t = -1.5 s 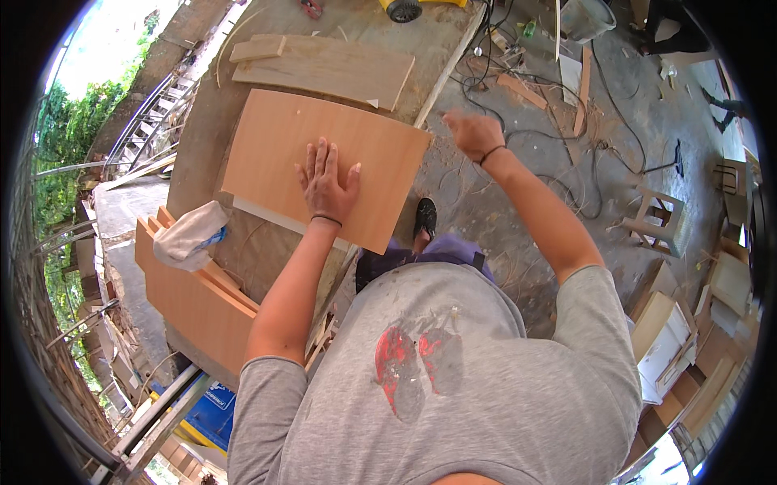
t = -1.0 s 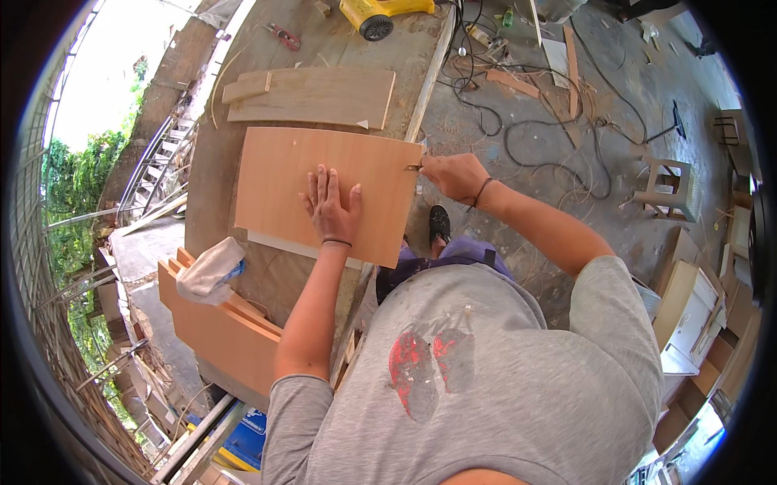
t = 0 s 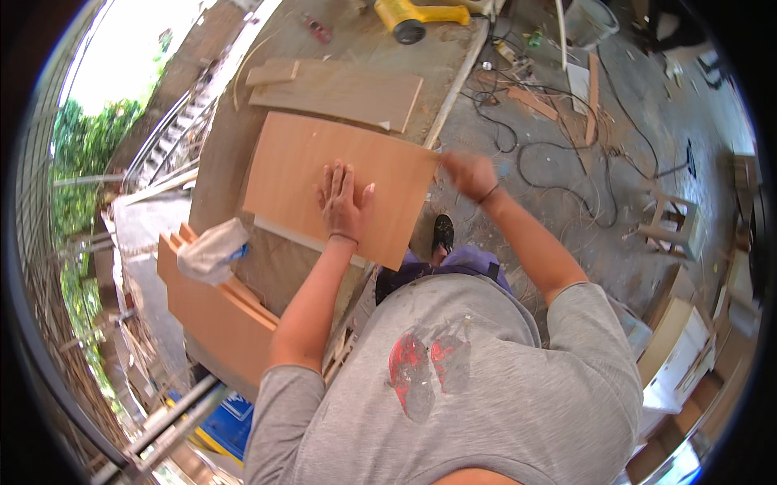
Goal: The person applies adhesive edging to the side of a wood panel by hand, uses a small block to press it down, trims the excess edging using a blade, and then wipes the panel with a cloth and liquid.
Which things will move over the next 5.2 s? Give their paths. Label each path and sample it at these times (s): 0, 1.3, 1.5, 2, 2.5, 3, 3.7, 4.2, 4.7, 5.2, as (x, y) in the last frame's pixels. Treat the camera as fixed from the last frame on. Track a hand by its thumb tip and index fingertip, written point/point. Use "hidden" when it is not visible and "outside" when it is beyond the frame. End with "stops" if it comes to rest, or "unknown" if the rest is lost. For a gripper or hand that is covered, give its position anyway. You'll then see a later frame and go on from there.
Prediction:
small metal trimming blade: (435, 156) (456, 130) (468, 148) (520, 200) (474, 173) (428, 182) (398, 242) (398, 248) (406, 238) (419, 223)
left hand: (370, 188)/(349, 167) (373, 186)/(352, 166) (396, 180)/(379, 156) (435, 131)/(433, 135) (389, 277)/(399, 250) (359, 199)/(341, 168) stops
right hand: (446, 165)/(445, 162) (464, 135)/(471, 135) (468, 149)/(472, 148) (518, 198)/(513, 188) (475, 189)/(478, 180) (442, 192)/(428, 183) (423, 245)/(402, 241) (422, 253)/(400, 248) (425, 245)/(410, 239) (432, 223)/(416, 218)

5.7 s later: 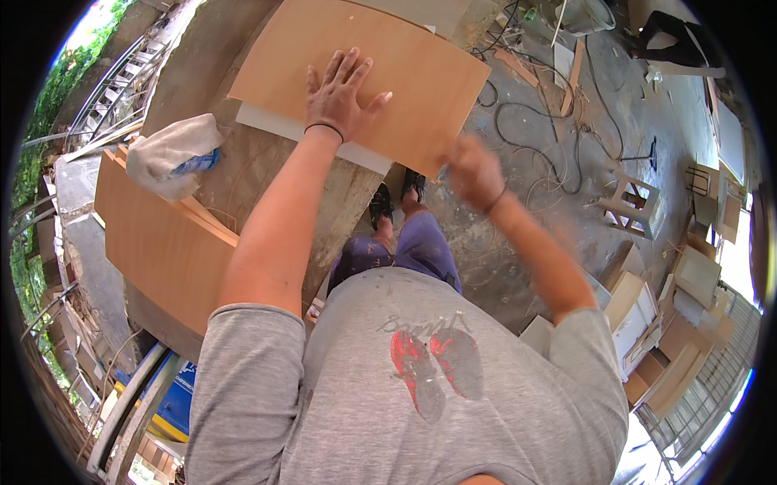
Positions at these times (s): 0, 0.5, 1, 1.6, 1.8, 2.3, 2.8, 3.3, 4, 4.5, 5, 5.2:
small metal trimming blade: (444, 158) hidden hidden (474, 105) (454, 126) (470, 83) (486, 65) (462, 100) (424, 157) (458, 120) (438, 143) (411, 198)
right hand: (451, 162)/(436, 152) (436, 205)/(417, 195) (420, 249)/(405, 247) (477, 116)/(467, 101) (466, 137)/(450, 125) (474, 110)/(463, 88) (485, 88)/(480, 68) (440, 175)/(429, 163) (444, 167)/(430, 153) (463, 142)/(453, 129) (456, 153)/(438, 139) (437, 195)/(417, 184)

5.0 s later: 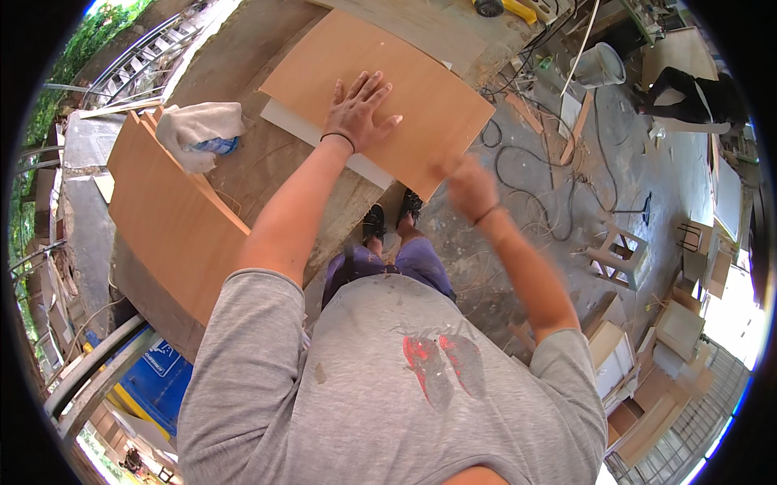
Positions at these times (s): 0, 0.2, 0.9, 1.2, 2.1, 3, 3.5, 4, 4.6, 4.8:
wood-grain laminated panel: (379, 98) (375, 97) (378, 105) (380, 106) (380, 106) (406, 99) (395, 120) stops
small metal trimming blade: (437, 170) (406, 216) (489, 155) (450, 161) (471, 169) (482, 70) (494, 83) (508, 151) (438, 164) (461, 122)
left hand: (395, 117)/(387, 84) (394, 118)/(384, 85) (399, 126)/(386, 93) (397, 129)/(383, 95) (404, 128)/(382, 99) (370, 185)/(349, 186) (378, 226)/(375, 228) (376, 208)/(358, 215) (393, 108)/(372, 84) (393, 109)/(371, 85)
right hand: (452, 181)/(437, 166) (429, 217)/(413, 204) (492, 167)/(485, 146) (467, 173)/(449, 158) (468, 180)/(472, 154) (479, 73)/(474, 58) (489, 79)/(487, 64) (509, 152)/(509, 144) (449, 171)/(451, 168) (472, 132)/(473, 130)

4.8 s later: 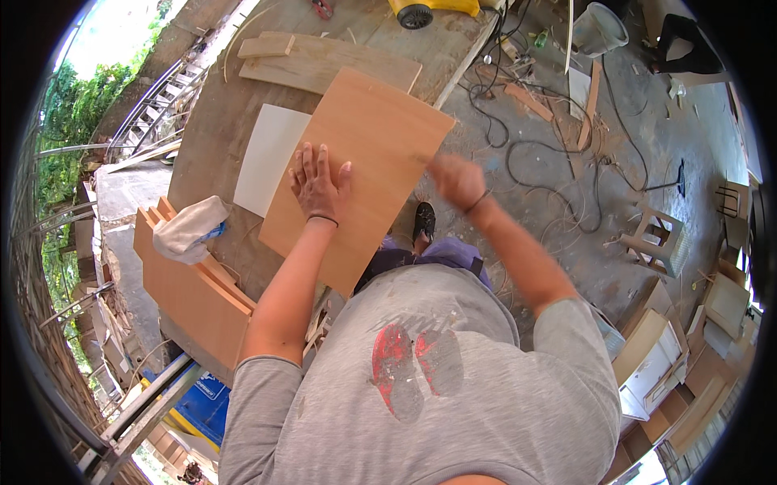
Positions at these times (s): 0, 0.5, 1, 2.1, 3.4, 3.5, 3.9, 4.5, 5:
small metal trimming blade: (420, 159) (405, 192) (418, 176) hidden (473, 107) (450, 124) (461, 114) (455, 136) (451, 130)
right hand: (434, 167)/(435, 165) (423, 195)/(422, 190) (436, 171)/(431, 168) (476, 123)/(472, 116) (469, 127)/(469, 122) (464, 131)/(465, 127) (467, 127)/(472, 128) (463, 137)/(462, 135) (458, 138)/(465, 138)

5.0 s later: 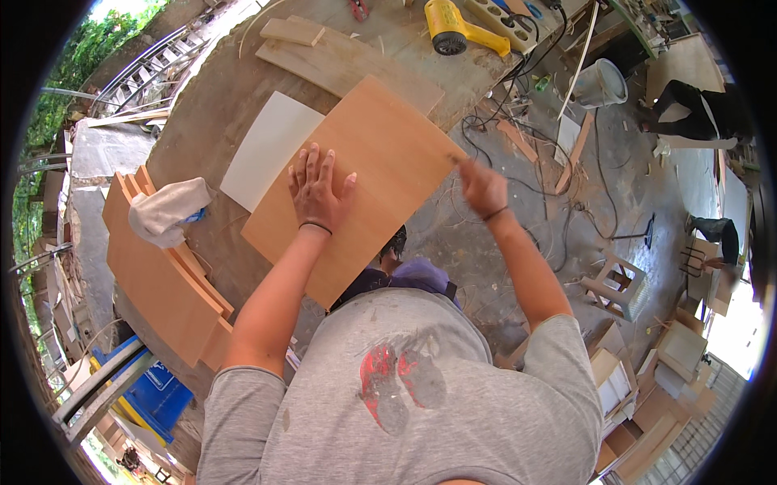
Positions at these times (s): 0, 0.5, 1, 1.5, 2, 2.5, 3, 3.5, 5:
small metal trimming blade: (453, 159) (449, 170) (475, 139) (484, 189) (478, 142) (426, 193) (403, 211) (471, 136) hidden
left hand: (350, 177)/(330, 151) (350, 175)/(330, 149) (348, 173)/(327, 148) (345, 171)/(330, 146) (328, 199)/(315, 169) (350, 204)/(327, 163) (346, 200)/(324, 161) (348, 202)/(326, 163) (346, 195)/(326, 161)
right hand: (459, 169)/(465, 170) (457, 177)/(457, 175) (476, 150)/(480, 149) (484, 181)/(482, 174) (479, 155)/(481, 144) (431, 203)/(420, 195) (406, 232)/(404, 220) (468, 151)/(463, 137) (339, 318)/(329, 307)

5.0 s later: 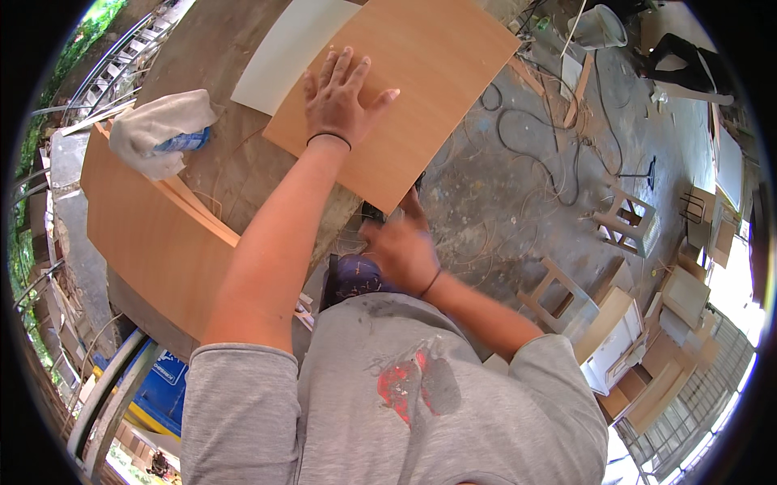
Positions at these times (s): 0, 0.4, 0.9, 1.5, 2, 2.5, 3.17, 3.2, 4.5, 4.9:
small metal trimming blade: hidden (516, 36) (476, 86) (408, 176) (411, 168) (392, 189) (369, 215) (369, 215) (394, 186) (375, 202)
right hand: (388, 246)/(376, 232) (522, 53)/(516, 32) (385, 247)/(364, 236) (409, 203)/(393, 185) (409, 212)/(398, 189) (382, 249)/(368, 235) (391, 231)/(372, 218) (389, 238)/(370, 226) (397, 226)/(384, 203) (387, 242)/(371, 213)

